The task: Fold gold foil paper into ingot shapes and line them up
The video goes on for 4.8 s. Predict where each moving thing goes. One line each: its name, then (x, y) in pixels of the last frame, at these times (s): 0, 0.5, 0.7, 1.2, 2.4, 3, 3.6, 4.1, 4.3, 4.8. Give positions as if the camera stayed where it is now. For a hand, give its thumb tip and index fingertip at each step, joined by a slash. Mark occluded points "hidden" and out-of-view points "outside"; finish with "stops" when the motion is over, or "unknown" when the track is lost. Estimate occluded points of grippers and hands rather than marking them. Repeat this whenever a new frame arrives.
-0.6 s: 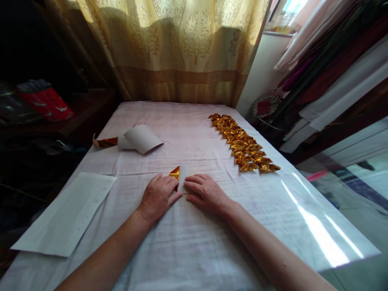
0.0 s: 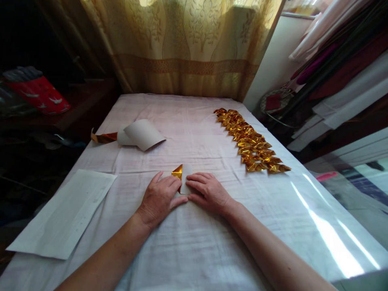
left hand: (186, 196)/(181, 189) (184, 190)/(181, 189) (182, 191)/(181, 188) (178, 189)/(180, 189) (177, 194)/(183, 191) (172, 200)/(181, 194) (172, 200)/(180, 196) (177, 198)/(180, 196) (178, 197)/(178, 195) (172, 185)/(175, 184)
right hand: (187, 196)/(184, 185) (191, 191)/(185, 186) (189, 189)/(186, 189) (185, 183)/(184, 184) (187, 181)/(187, 181) (189, 179)/(187, 181) (184, 186)/(187, 181) (199, 173)/(191, 167) (202, 176)/(191, 169) (194, 180)/(189, 181)

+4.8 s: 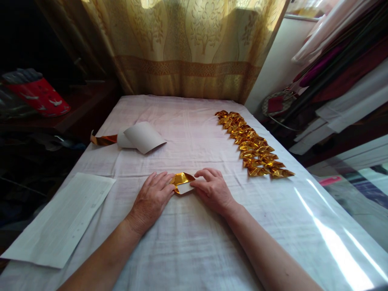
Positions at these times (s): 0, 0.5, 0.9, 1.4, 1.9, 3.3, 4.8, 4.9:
left hand: (172, 190)/(175, 189) (177, 199)/(180, 194) (180, 202)/(185, 191) (179, 205)/(187, 192) (180, 204)/(186, 190) (176, 201)/(183, 196) (171, 187)/(171, 186) (170, 187)/(172, 186)
right hand: (194, 185)/(189, 186) (192, 191)/(187, 191) (189, 186)/(188, 188) (189, 186)/(189, 186) (192, 186)/(187, 185) (190, 185)/(186, 187) (186, 189)/(183, 187) (187, 187)/(183, 187)

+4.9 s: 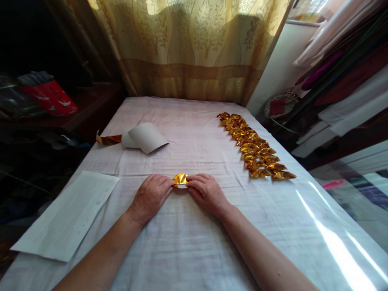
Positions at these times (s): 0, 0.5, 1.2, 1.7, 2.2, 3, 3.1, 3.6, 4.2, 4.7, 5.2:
left hand: (172, 187)/(174, 186) (173, 183)/(172, 185) (172, 181)/(176, 178) (173, 182)/(177, 178) (174, 187)/(181, 175) (174, 182)/(172, 185) (173, 181)/(172, 185) (177, 183)/(173, 187) (177, 182)/(175, 182) (179, 186)/(174, 181) (177, 182)/(173, 175)
right hand: (189, 187)/(185, 187) (190, 181)/(188, 179) (192, 179)/(188, 178) (178, 190)/(178, 173) (184, 190)/(185, 174) (187, 186)/(186, 174) (189, 184)/(186, 177) (191, 186)/(193, 185) (189, 201)/(189, 182) (193, 199)/(192, 181) (190, 201)/(189, 183)

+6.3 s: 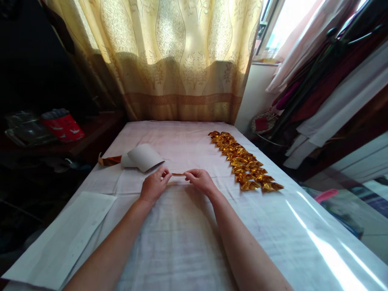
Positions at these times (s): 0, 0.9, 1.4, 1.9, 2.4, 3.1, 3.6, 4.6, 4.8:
gold foil paper ingot: (178, 175) (175, 163) stops
right hand: (185, 173)/(182, 177) (183, 170)/(180, 165) (182, 169)/(179, 168) (182, 167)/(179, 168) (182, 168)/(178, 169) stops

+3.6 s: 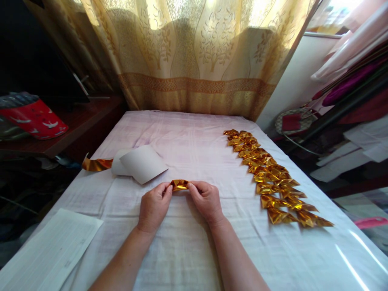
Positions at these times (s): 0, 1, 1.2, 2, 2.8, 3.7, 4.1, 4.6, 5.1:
gold foil paper ingot: (179, 185) (179, 184) (180, 184) (192, 172) (217, 131) stops
gold foil sheet with white back: (144, 164) (144, 164) (144, 164) (144, 164) (144, 164) (144, 164) (144, 163) (164, 158) (191, 193)
left hand: (170, 186)/(172, 186) (170, 187)/(171, 188) (170, 187)/(172, 189) (165, 180)/(167, 178) (166, 182)/(168, 182) (154, 178)/(157, 182) (130, 176)/(140, 181) (135, 176)/(141, 177) (173, 188)/(177, 175)
right hand: (190, 184)/(184, 185) (189, 185)/(183, 187) (189, 185)/(184, 188) (206, 174)/(202, 173) (227, 131)/(225, 131) (185, 155)/(182, 154) (152, 178)/(157, 160) (174, 167)/(171, 167) (205, 188)/(205, 200)

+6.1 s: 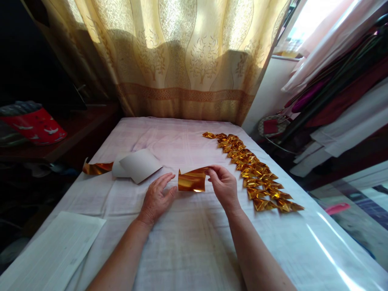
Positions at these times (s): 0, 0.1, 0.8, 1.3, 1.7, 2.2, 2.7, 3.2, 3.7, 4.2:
gold foil sheet with white back: (192, 180) (183, 178) (182, 188) (186, 204) (193, 209) (197, 201) (197, 204) (193, 205) (193, 207) (191, 202)
left hand: (174, 187)/(175, 177) (171, 184)/(170, 173) (163, 186)/(171, 175) (166, 184)/(175, 184) (188, 211)/(193, 206) (198, 212)/(200, 190) (191, 212)/(190, 218) (181, 203)/(184, 198) (182, 203)/(185, 201) (179, 194)/(178, 197)
right hand: (209, 169)/(205, 168) (208, 170)/(206, 167) (203, 194)/(202, 193) (214, 201)/(205, 203) (212, 206)/(202, 206) (215, 192)/(210, 193) (205, 191)/(201, 192) (200, 190)/(195, 185) (202, 193)/(199, 194) (202, 193)/(197, 192)

